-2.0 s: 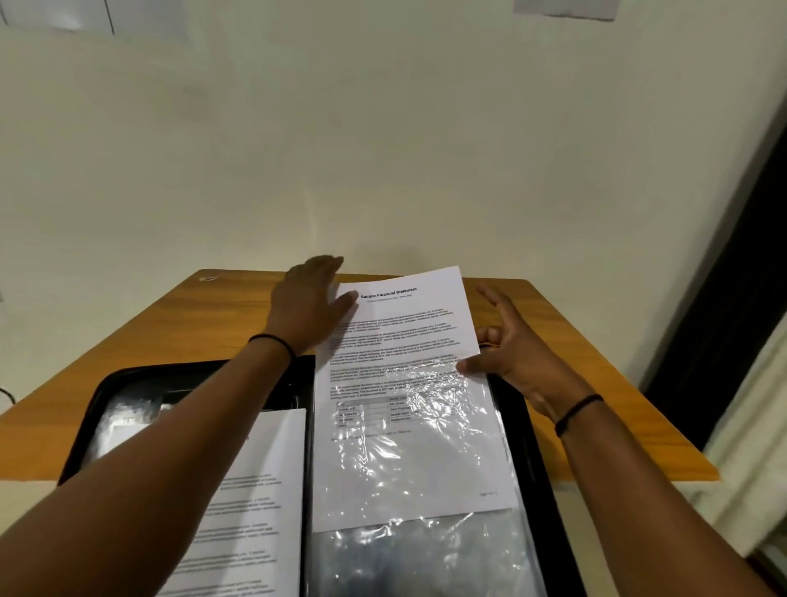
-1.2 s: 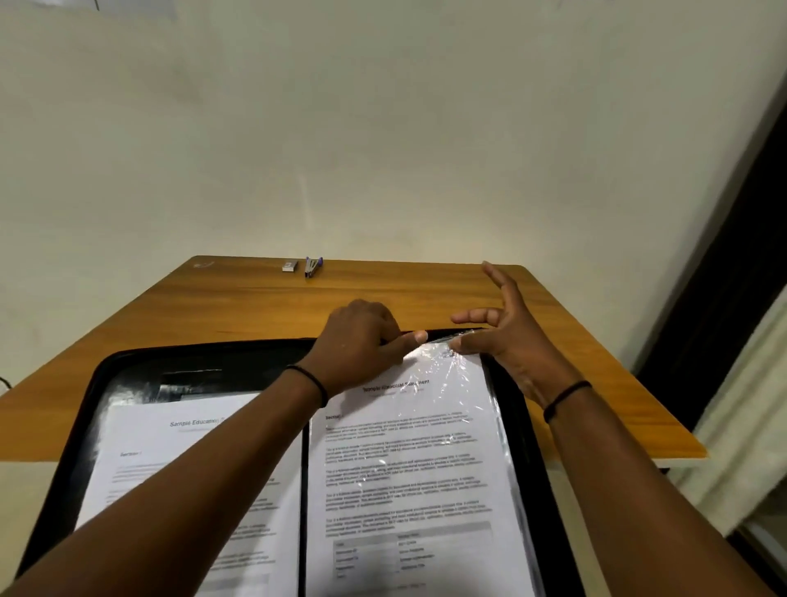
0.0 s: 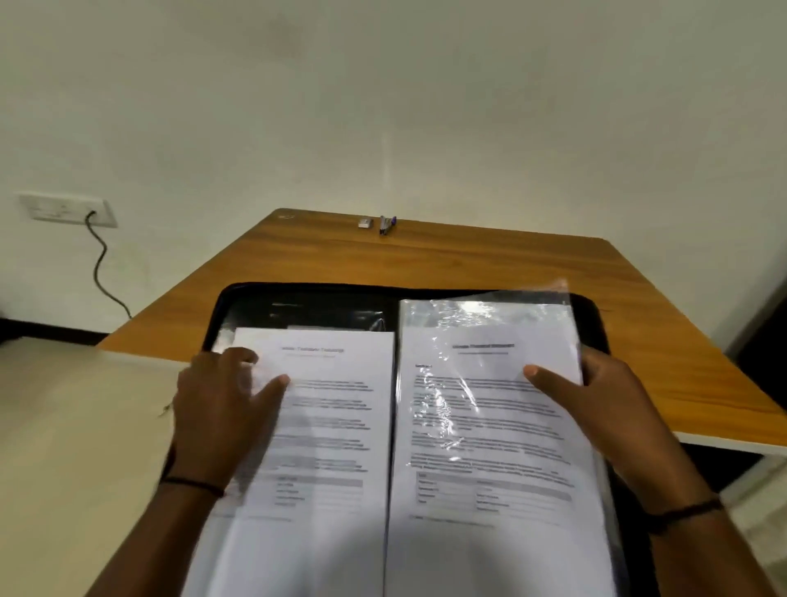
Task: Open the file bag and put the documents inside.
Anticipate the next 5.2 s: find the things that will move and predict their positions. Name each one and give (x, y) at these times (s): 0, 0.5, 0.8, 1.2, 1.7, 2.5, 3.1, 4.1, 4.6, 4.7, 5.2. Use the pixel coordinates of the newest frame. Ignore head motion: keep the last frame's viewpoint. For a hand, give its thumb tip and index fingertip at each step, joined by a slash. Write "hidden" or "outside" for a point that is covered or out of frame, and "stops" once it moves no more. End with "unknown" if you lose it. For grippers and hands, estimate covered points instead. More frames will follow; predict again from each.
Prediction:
printed financial statement document: (494, 455) (385, 492) (282, 495) (297, 457) (298, 405) stops
printed education transcript document: (307, 455) (251, 480) (147, 444) (39, 458) outside (380, 266) (459, 263) (568, 134) (597, 118) (600, 117) (577, 118)
left hand: (282, 384)/(252, 365) (241, 426)/(238, 422) (143, 421)/(146, 428) (9, 442)/(15, 433) outside (298, 277)/(309, 257) (371, 285)/(382, 272) (457, 314)/(455, 300) (461, 309)/(466, 311) (466, 306)/(469, 309) (499, 322)/(495, 321)
right hand: (525, 369)/(528, 355) (304, 383)/(317, 369) (224, 382)/(244, 368) (182, 387)/(190, 375) (66, 359)/(62, 329) (423, 324)/(432, 290) (461, 347)/(456, 312) (529, 236)/(534, 216) (539, 231)/(551, 209) (542, 231)/(553, 207) (525, 229)/(534, 208)

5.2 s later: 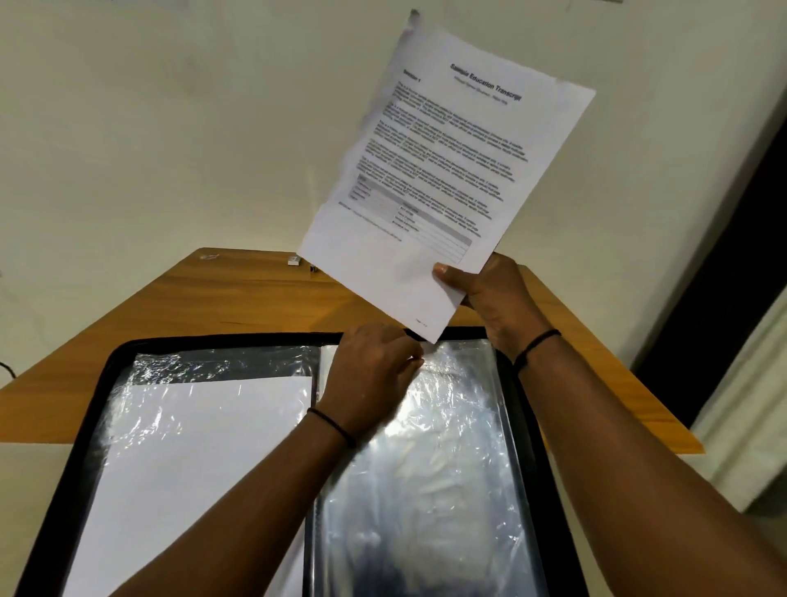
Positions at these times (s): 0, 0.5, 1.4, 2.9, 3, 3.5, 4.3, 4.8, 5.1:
printed education transcript document: (440, 179) (448, 189) (472, 169) (420, 221) (426, 228) (430, 252) (408, 284) (402, 296) (400, 301)
left hand: (418, 362)/(414, 363) (410, 351)/(421, 340) (415, 362)/(406, 365) (427, 359)/(421, 361) (431, 364)/(426, 361) (387, 354)/(379, 348) (335, 333)/(337, 333) (349, 280)/(354, 272) (347, 283)/(349, 273)
right hand: (434, 269)/(441, 248) (450, 275)/(454, 253) (458, 263)/(466, 241) (446, 295)/(450, 273) (453, 299)/(454, 275) (463, 313)/(457, 281) (454, 333)/(439, 311) (447, 330)/(437, 317) (470, 390)/(454, 347)

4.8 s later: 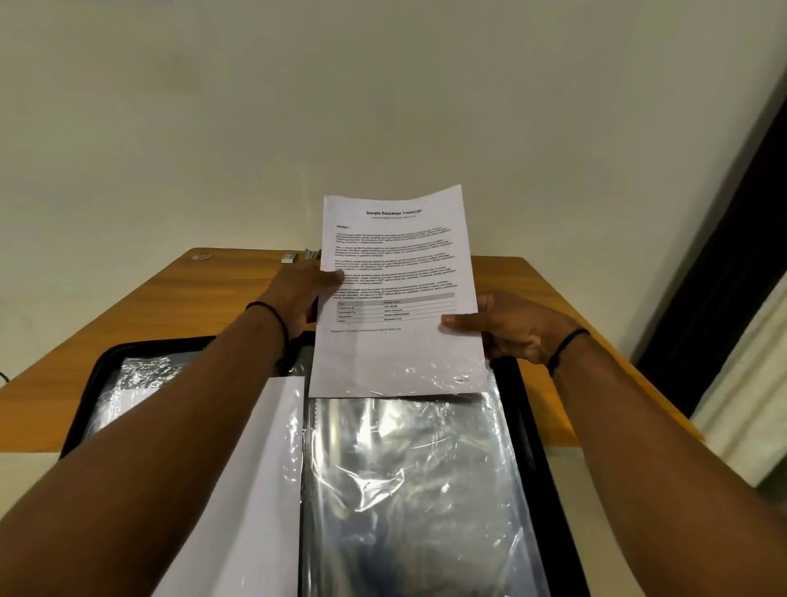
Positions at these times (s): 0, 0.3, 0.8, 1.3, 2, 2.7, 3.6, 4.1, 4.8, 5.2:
black zippered file bag: (304, 480) (304, 480) (304, 480) (304, 480) (304, 480) (304, 480) (304, 480) (304, 480) outside outside
printed education transcript document: (396, 293) (394, 298) (397, 311) (388, 344) (390, 395) (411, 475) (420, 522) (426, 522) outside outside
left hand: (342, 277)/(347, 270) (340, 280)/(342, 270) (338, 299)/(347, 282) (333, 323)/(335, 315) (326, 323)/(328, 302) (377, 338)/(371, 355) (389, 380)/(375, 383) (378, 366)/(370, 341) outside outside
right hand: (443, 326)/(432, 313) (467, 386)/(450, 343) (464, 339)/(470, 306) (459, 341)/(472, 308) (450, 356)/(464, 321) (449, 359)/(462, 323) (445, 344)/(464, 312) (459, 413)/(465, 416) outside (92, 527)/(90, 535)

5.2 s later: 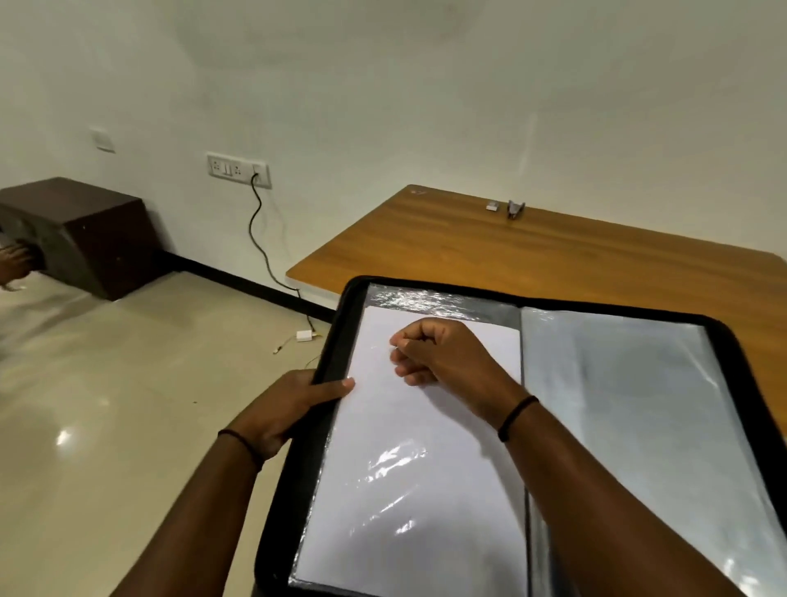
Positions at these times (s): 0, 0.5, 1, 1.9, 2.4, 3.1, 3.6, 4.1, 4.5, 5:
black zippered file bag: (525, 449) (509, 355) (637, 361) (598, 319) (599, 275) (605, 260) (609, 262) (612, 263) (607, 263) (555, 259)
printed education transcript document: (418, 449) (427, 322) hidden hidden hidden hidden hidden hidden hidden hidden
left hand: (359, 384)/(352, 396) (392, 221)/(374, 234) (692, 298)/(665, 265) (612, 295)/(615, 279) (547, 277)/(545, 257) (502, 285)/(515, 286) (503, 289)/(519, 279) (509, 297)/(518, 289) (498, 280)/(497, 283) (431, 251)/(422, 254)
right hand: (402, 343)/(396, 348) (438, 261)/(435, 249) (737, 258)/(699, 266) (608, 320)/(620, 297) (606, 274)/(612, 261) (539, 276)/(549, 306) (509, 281)/(528, 299) (529, 286)/(529, 291) (546, 285)/(545, 294) (589, 314)/(592, 334)

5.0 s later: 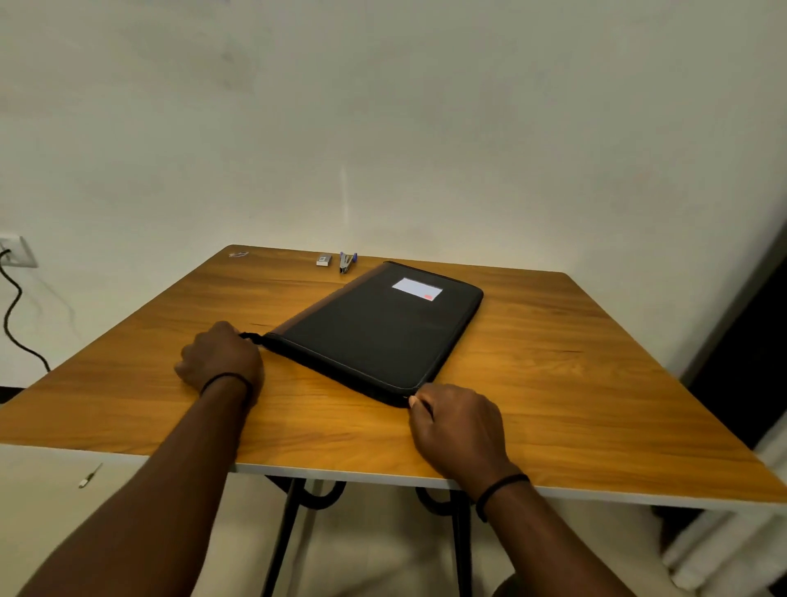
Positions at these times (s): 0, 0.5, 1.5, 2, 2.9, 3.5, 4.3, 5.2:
black zippered file bag: (379, 326) (374, 327) (356, 335) (349, 333) (336, 338) (341, 340) (349, 335) (405, 348)
left hand: (237, 339)/(228, 343) (413, 418)/(397, 361) (259, 395)/(267, 353) (374, 373)/(371, 335) (341, 380)/(348, 355) (347, 379)/(353, 355) (353, 367)/(349, 348) (348, 377)/(336, 342)
right hand: (414, 394)/(423, 414) (407, 395)/(413, 410) (425, 365)/(423, 377) (432, 369)/(431, 381) (458, 316)/(460, 328) (450, 300)/(450, 311) (380, 368)/(379, 343) (412, 373)/(425, 342)

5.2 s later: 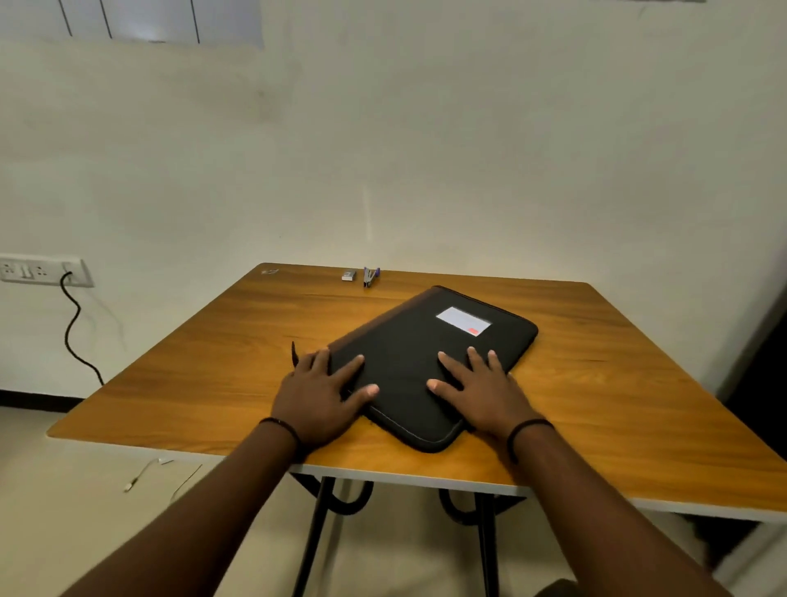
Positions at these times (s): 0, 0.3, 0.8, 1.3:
black zippered file bag: (424, 357) (445, 342) (453, 316) (451, 304)
left hand: (371, 384)/(360, 351) (399, 405)/(403, 378) (416, 362)/(417, 338) (417, 347)/(415, 321)
right hand: (432, 381)/(444, 352) (453, 372)/(468, 352) (450, 369)/(460, 333) (448, 350)/(460, 318)

